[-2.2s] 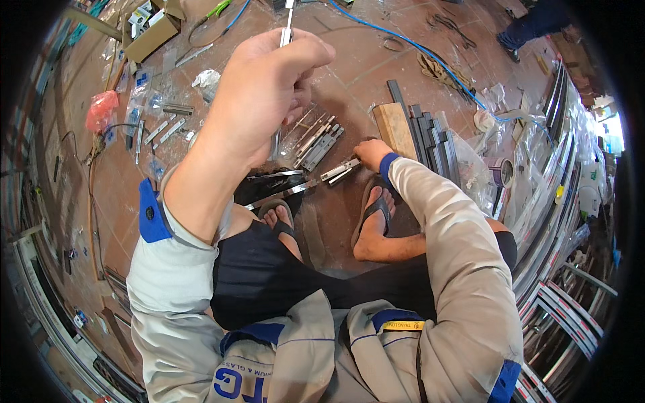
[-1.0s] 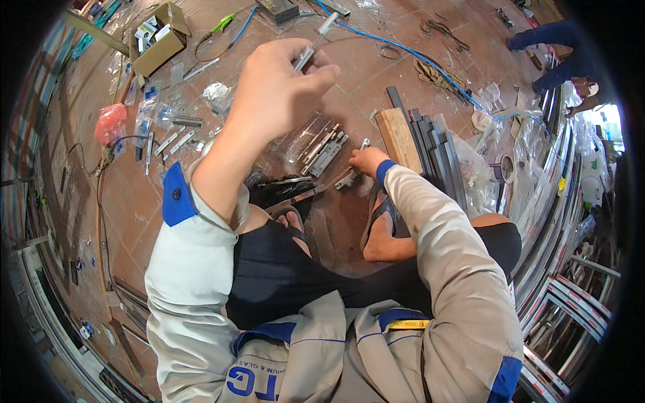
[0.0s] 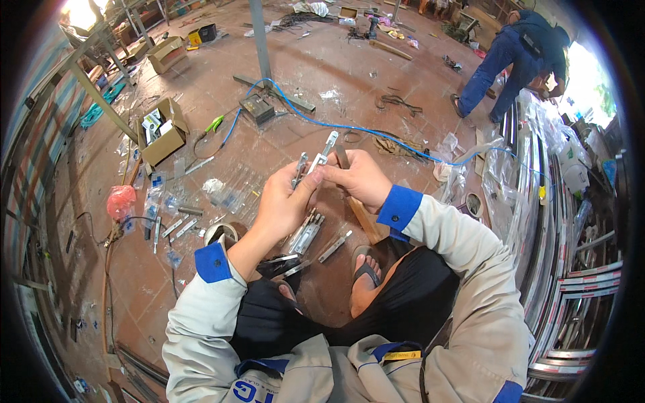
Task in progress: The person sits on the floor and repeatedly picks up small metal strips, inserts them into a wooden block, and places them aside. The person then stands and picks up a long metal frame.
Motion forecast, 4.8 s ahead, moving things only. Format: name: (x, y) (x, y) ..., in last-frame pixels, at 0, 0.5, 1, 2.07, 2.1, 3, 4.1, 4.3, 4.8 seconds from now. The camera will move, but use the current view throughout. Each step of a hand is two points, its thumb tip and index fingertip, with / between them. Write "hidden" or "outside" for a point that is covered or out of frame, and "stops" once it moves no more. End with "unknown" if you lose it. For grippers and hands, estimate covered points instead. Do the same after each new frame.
flat dark metal blade: (342, 157) (348, 133) (343, 142) (358, 171) (351, 159) (338, 156) (340, 155) (356, 137) (354, 146)
silver metal window stay: (299, 170) (296, 183) (300, 187) (310, 184) (309, 184) (308, 181) (310, 184) (313, 194) (304, 181)
silver metal window stay: (321, 160) (311, 164) (320, 168) (325, 170) (325, 170) (326, 167) (329, 170) (330, 186) (325, 174)
left hand: (316, 171)/(319, 181) (308, 177)/(304, 175) (316, 181)/(310, 192) (322, 182)/(315, 196) (322, 182)/(314, 195) (321, 178)/(321, 192) (329, 182)/(325, 200) (327, 193)/(321, 210) (319, 180)/(321, 203)
right hand: (318, 171)/(319, 170) (356, 137)/(354, 132) (354, 144)/(352, 137) (343, 152)/(342, 145) (343, 154)/(342, 147) (345, 140)/(343, 143) (355, 138)/(354, 142) (373, 119)/(366, 120) (359, 154)/(354, 144)

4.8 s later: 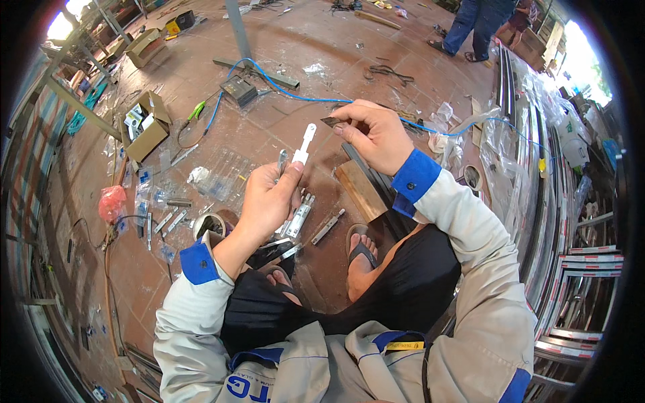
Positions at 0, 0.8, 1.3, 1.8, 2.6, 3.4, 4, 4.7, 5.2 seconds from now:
flat dark metal blade: (334, 122) (360, 104) (331, 130) (330, 173) hidden (338, 117) (350, 137) (327, 145) (323, 135)
silver metal window stay: (281, 165) (302, 188) (291, 172) (231, 145) (242, 145) (273, 175) (279, 171) (278, 174) (273, 167)
silver metal window stay: (300, 157) (322, 175) (310, 166) (252, 154) (260, 139) (287, 170) (295, 169) (295, 170) (286, 162)
silver metal window stay: (328, 227) (328, 227) (328, 227) (328, 227) (325, 225) (281, 202) (289, 198) (287, 198) (282, 198)
left hand: (297, 163)/(302, 187) (315, 190)/(308, 203) (304, 175)/(305, 200) (256, 130)/(259, 141) (280, 150)/(269, 158) (299, 180)/(297, 193) (308, 176)/(305, 190) (304, 180)/(299, 194) (301, 172)/(303, 185)
right hand: (340, 130)/(335, 120) (363, 102)/(361, 93) (341, 131)/(333, 124) (333, 177)/(330, 169) (341, 219)/(340, 214) (338, 106)/(329, 126) (341, 118)/(327, 134) (327, 148)/(325, 146) (331, 138)/(326, 130)

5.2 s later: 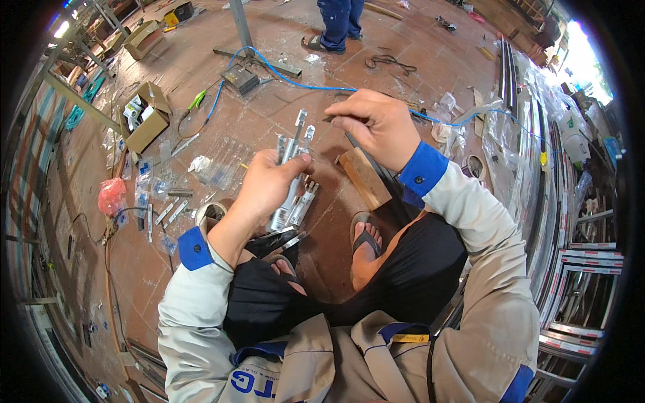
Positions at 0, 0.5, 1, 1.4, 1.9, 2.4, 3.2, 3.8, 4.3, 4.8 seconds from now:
flat dark metal blade: (332, 119) (321, 140) (330, 130) (339, 121) (348, 99) (324, 116) (356, 110) (357, 103) (342, 94) (327, 108)
silver metal window stay: (281, 150) (283, 147) (290, 153) (282, 151) (295, 154) (311, 198) (324, 233) stops
silver metal window stay: (292, 147) (293, 145) (299, 150) (291, 148) (304, 149) (320, 192) (333, 228) stops
silver metal window stay: (295, 179) (296, 189) (293, 203) (294, 194) (301, 200) (326, 204) (345, 226) stops
silver metal window stay: hidden hidden hidden hidden hidden hidden (312, 201) (311, 201) (303, 146) (295, 153)
left hand: (308, 157)/(309, 171) (312, 158)/(319, 172) (316, 171)/(318, 189) (312, 162)/(320, 181) (316, 168)/(321, 182) (316, 221)/(312, 219) (308, 214)/(305, 210) (314, 218)/(313, 213) (303, 154)/(303, 161) (298, 161)/(297, 167)
right hand: (339, 123)/(335, 114) (335, 146)/(327, 137) (348, 90)/(349, 83) (343, 125)/(343, 116) (356, 96)/(353, 87) (333, 112)/(329, 104) (366, 110)/(365, 98) (364, 106)/(353, 93) (348, 102)/(341, 91) (334, 116)/(328, 105)

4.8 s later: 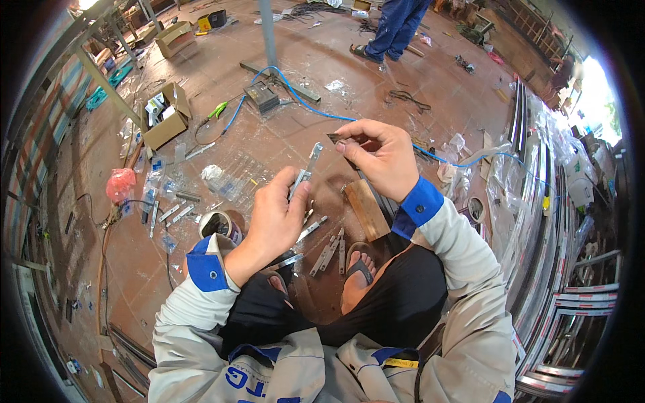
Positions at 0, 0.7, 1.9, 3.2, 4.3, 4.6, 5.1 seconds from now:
flat dark metal blade: (338, 139) hidden (354, 130) (319, 172) (321, 168) (367, 104) (324, 144)
silver metal window stay: (303, 176) (295, 180) (314, 221) hidden hidden hidden hidden
silver metal window stay: hidden hidden hidden (309, 198) (305, 194) (320, 212) (313, 263)
left hand: (305, 184)/(303, 190) (298, 181)/(305, 194) (324, 220)/(330, 230) (312, 201)/(311, 227) (311, 204)/(325, 204) (324, 225)/(330, 229) (321, 253)/(313, 252)
right hand: (343, 147)/(339, 136) (319, 188)/(308, 177) (362, 136)/(363, 131) (324, 174)/(321, 172) (334, 181)/(320, 162) (371, 116)/(368, 101) (339, 143)/(334, 125)

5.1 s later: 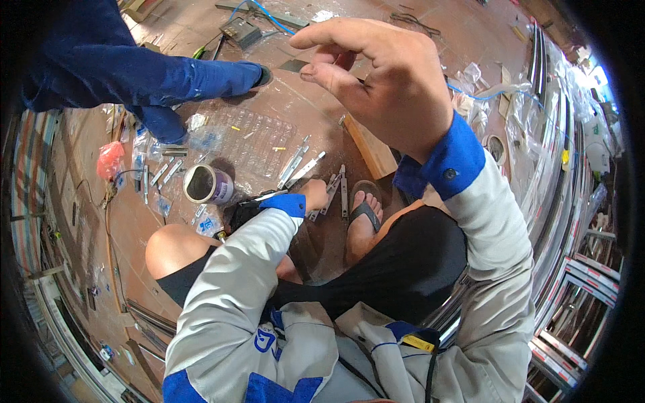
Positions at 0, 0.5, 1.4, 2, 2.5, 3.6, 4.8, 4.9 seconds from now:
flat dark metal blade: (294, 66) (346, 50) (313, 73) (295, 83) (315, 70) (349, 49) (315, 93) (307, 107)
silver metal window stay: (306, 169) (318, 160) (277, 124) (281, 123) (279, 162) (296, 159) hidden hidden
left hand: (327, 193)/(318, 191) (312, 166)/(308, 164) (274, 137)/(271, 144) (280, 137)/(287, 149) (280, 131)/(300, 153) (296, 168)/(297, 187) (267, 140)/(267, 151) (268, 140)/(267, 148)
right hand: (316, 63)/(306, 39) (366, 56)/(357, 44) (326, 81)/(324, 71) (305, 106)/(299, 88) (336, 69)/(321, 59) (363, 48)/(360, 39) (333, 96)/(325, 85) (324, 109)/(319, 99)

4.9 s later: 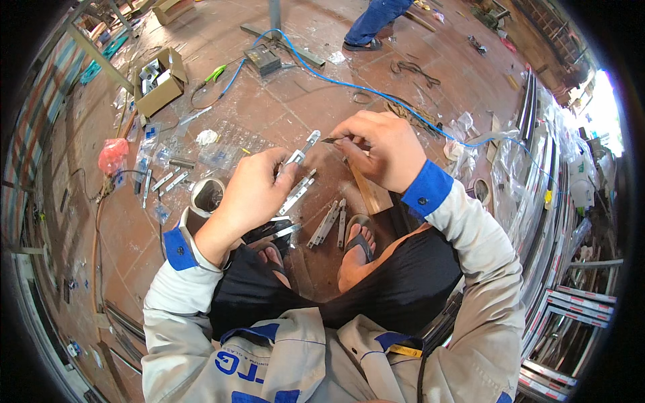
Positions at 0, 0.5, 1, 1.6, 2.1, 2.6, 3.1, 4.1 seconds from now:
flat dark metal blade: (331, 140) (350, 91) (370, 102) (350, 107) (358, 88) (322, 107) (316, 113) (329, 128)
silver metal window stay: (297, 157) (312, 185) (326, 225) stops
silver metal window stay: (298, 192) hidden hidden (306, 184) (287, 144) (302, 138) (306, 136) (313, 146)
left hand: (292, 165)/(287, 172) (307, 190)/(298, 190) (314, 200)/(312, 196) (300, 187)/(298, 184) (297, 127)/(302, 139) (302, 149)/(306, 169) (308, 153)/(310, 166) (319, 167)/(323, 192)
right hand: (344, 144)/(342, 135) (360, 99)/(357, 85) (379, 110)/(381, 100) (362, 117)/(361, 104) (366, 99)/(367, 90) (335, 113)/(329, 100) (322, 135)/(317, 122) (352, 117)/(347, 107)

